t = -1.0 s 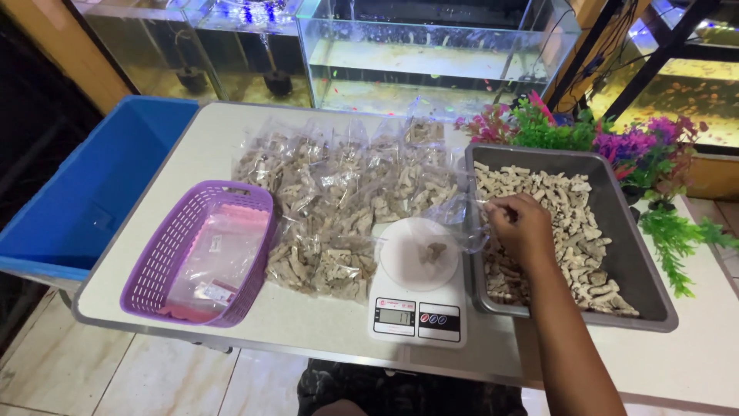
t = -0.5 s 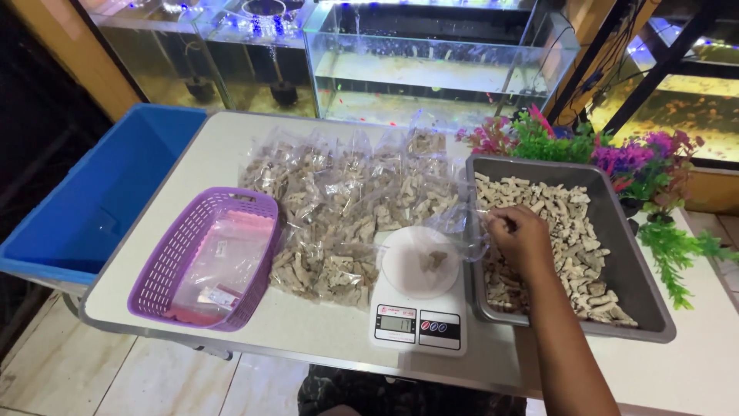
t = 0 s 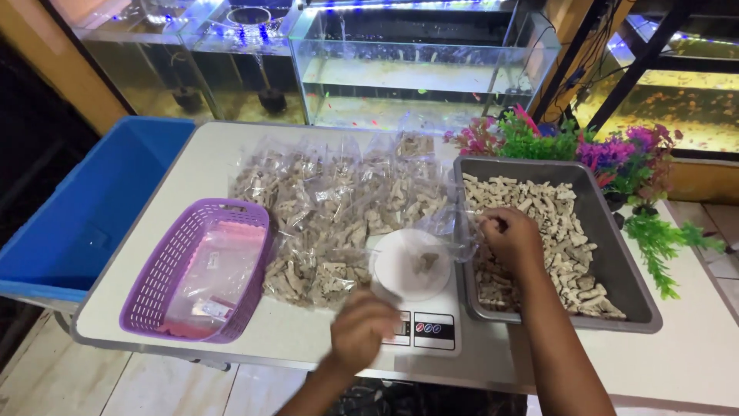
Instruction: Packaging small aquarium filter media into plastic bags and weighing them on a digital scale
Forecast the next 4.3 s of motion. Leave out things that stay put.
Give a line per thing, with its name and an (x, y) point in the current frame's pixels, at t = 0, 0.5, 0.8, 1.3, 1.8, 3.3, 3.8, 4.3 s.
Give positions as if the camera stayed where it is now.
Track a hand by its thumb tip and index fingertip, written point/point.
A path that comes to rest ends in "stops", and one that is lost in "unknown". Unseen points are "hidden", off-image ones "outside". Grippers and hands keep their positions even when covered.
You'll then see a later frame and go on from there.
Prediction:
small beige filter media piece: hidden hidden hidden hidden (515, 251) (471, 226) hidden hidden
left hand: (386, 332)/(394, 342) (363, 306)/(355, 318) (369, 310)/(363, 316) (364, 306)/(359, 318) stops
right hand: (487, 226)/(482, 220) (504, 275)/(504, 269) (495, 280)/(502, 278) (472, 238)/(468, 231) (504, 269)/(511, 263) (474, 229)/(469, 223) (510, 269)/(498, 248) (510, 273)/(504, 253)

